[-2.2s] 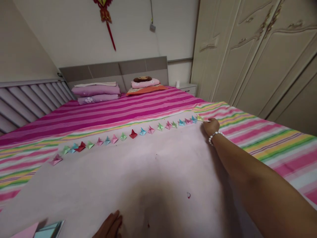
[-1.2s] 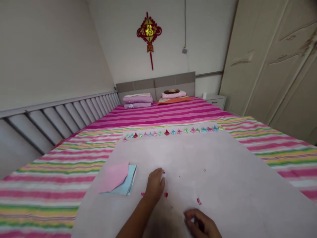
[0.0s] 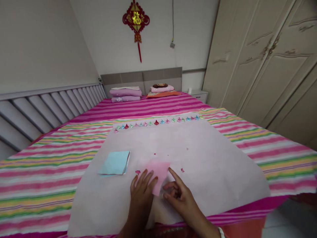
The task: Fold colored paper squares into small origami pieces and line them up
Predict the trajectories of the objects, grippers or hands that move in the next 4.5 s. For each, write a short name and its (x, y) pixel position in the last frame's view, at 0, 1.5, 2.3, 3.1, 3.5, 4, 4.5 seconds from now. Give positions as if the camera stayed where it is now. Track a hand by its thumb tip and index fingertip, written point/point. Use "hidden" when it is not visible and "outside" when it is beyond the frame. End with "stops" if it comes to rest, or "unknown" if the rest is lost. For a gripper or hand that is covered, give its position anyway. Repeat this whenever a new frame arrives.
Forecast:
pink paper square: (158, 175) (163, 183) (171, 190) (158, 184) (158, 186) (158, 181) (159, 178)
left hand: (146, 187)/(156, 178) (159, 204)/(161, 189) (162, 203)/(156, 182) (155, 182)/(157, 175) (159, 189)/(159, 179) (163, 195)/(165, 188) (161, 191)/(162, 186)
right hand: (165, 195)/(167, 170) (177, 187)/(171, 175) (175, 183)/(173, 178) (173, 184)/(169, 178) (175, 203)/(165, 198) (169, 191)/(169, 195) (164, 197)/(167, 199)

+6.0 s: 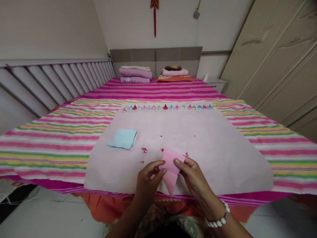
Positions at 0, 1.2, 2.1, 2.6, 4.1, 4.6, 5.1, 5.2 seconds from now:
pink paper square: (171, 169) (174, 177) (170, 168) (170, 174) (168, 168) (169, 170) (171, 169) (171, 166)
left hand: (164, 170)/(163, 162) (168, 171)/(164, 179) (165, 170)/(164, 173) (165, 170)/(169, 169) (167, 169)/(165, 155) (162, 168)/(169, 153) (166, 166)/(170, 158) (164, 163)/(169, 158)
right hand: (174, 161)/(172, 160) (172, 161)/(173, 164) (167, 167)/(176, 177) (175, 160)/(175, 175) (172, 165)/(167, 166) (176, 165)/(170, 161) (180, 164)/(174, 161) (180, 161)/(175, 156)

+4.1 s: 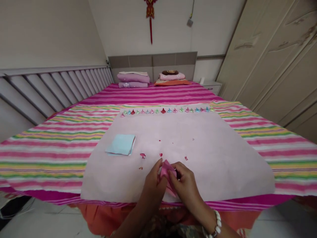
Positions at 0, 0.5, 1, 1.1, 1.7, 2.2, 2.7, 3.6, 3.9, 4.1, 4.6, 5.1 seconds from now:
pink paper square: (167, 175) (168, 176) (170, 175) (170, 173) (169, 174) (167, 160) (169, 160) (169, 164) (169, 167) (168, 167) (167, 167) (169, 171)
left hand: (166, 175)/(164, 161) (161, 175)/(167, 158) (165, 173)/(169, 164) (162, 169)/(167, 163) (168, 168)/(169, 167) (165, 163)/(167, 171) (170, 162)/(170, 168) (167, 167)/(159, 155) (168, 169)/(160, 163) (168, 170)/(161, 162) (164, 171)/(162, 163) (167, 174)/(170, 166)
right hand: (171, 171)/(166, 172) (175, 171)/(169, 167) (179, 170)/(173, 167) (179, 166)/(174, 162) (169, 171)/(172, 170) (167, 164)/(167, 165) (168, 168)/(169, 169) (174, 170)/(176, 156) (176, 171)/(176, 164) (176, 172)/(178, 170) (175, 173)/(177, 170) (174, 173)/(176, 158)

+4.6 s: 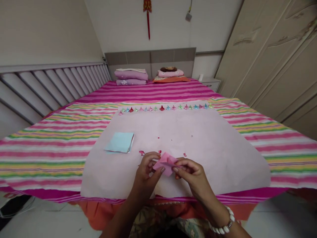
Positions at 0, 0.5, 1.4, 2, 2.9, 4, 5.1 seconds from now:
left hand: (163, 167)/(160, 159) (166, 170)/(168, 162) (165, 176)/(174, 169) (166, 166)/(155, 153) (158, 164)/(159, 160) (164, 169)/(165, 167) (166, 173)/(166, 164)
right hand: (174, 169)/(176, 166) (173, 169)/(175, 154) (173, 165)/(172, 167) (169, 167)/(172, 170) (174, 163)/(180, 167) (173, 165)/(176, 154) (172, 169)/(170, 163)

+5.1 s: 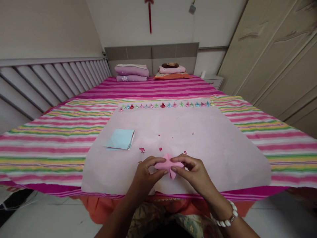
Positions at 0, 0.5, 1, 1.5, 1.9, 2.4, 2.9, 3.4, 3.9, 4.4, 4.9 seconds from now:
pink paper square: (169, 165) (169, 168) (164, 175) (170, 167) (169, 168) (170, 170) (171, 166) (168, 169) (169, 170) (168, 169) (171, 167)
left hand: (166, 170)/(166, 161) (168, 168)/(169, 168) (162, 162)/(161, 171) (171, 166)/(168, 174) (164, 163)/(160, 175) (165, 166)/(161, 176) (165, 164)/(163, 158) (166, 166)/(171, 164) (171, 173)/(170, 160) (167, 165)/(163, 157) (168, 164)/(168, 167)
right hand: (172, 166)/(171, 161) (169, 168)/(169, 168) (166, 172)/(173, 181) (171, 163)/(177, 173) (174, 159)/(175, 172) (172, 162)/(172, 170) (170, 163)/(168, 164) (170, 165)/(165, 165) (175, 168)/(169, 164) (174, 166)/(169, 160) (168, 165)/(172, 166)

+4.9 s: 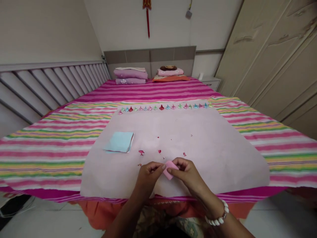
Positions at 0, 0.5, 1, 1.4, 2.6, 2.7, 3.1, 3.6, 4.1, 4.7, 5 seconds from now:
pink paper square: (170, 169) (171, 163) (169, 164) (167, 171) (167, 167) (167, 167) (167, 168) (167, 167) (167, 167) (167, 165) (165, 165)
left hand: (167, 166)/(167, 170) (170, 169)/(169, 176) (166, 167)/(161, 158) (165, 161)/(162, 170) (167, 168)/(166, 166) (168, 168)/(166, 167) (165, 168)/(166, 165) (163, 166)/(165, 164) (165, 167)/(165, 168) (168, 167)/(166, 170) (160, 159)/(159, 172)
right hand: (167, 168)/(171, 169) (168, 163)/(170, 164) (167, 168)/(170, 173) (163, 173)/(169, 179) (167, 169)/(167, 162) (168, 168)/(167, 163) (170, 167)/(168, 165) (173, 167)/(168, 163) (173, 169)/(168, 170) (169, 168)/(172, 173) (169, 167)/(169, 173)

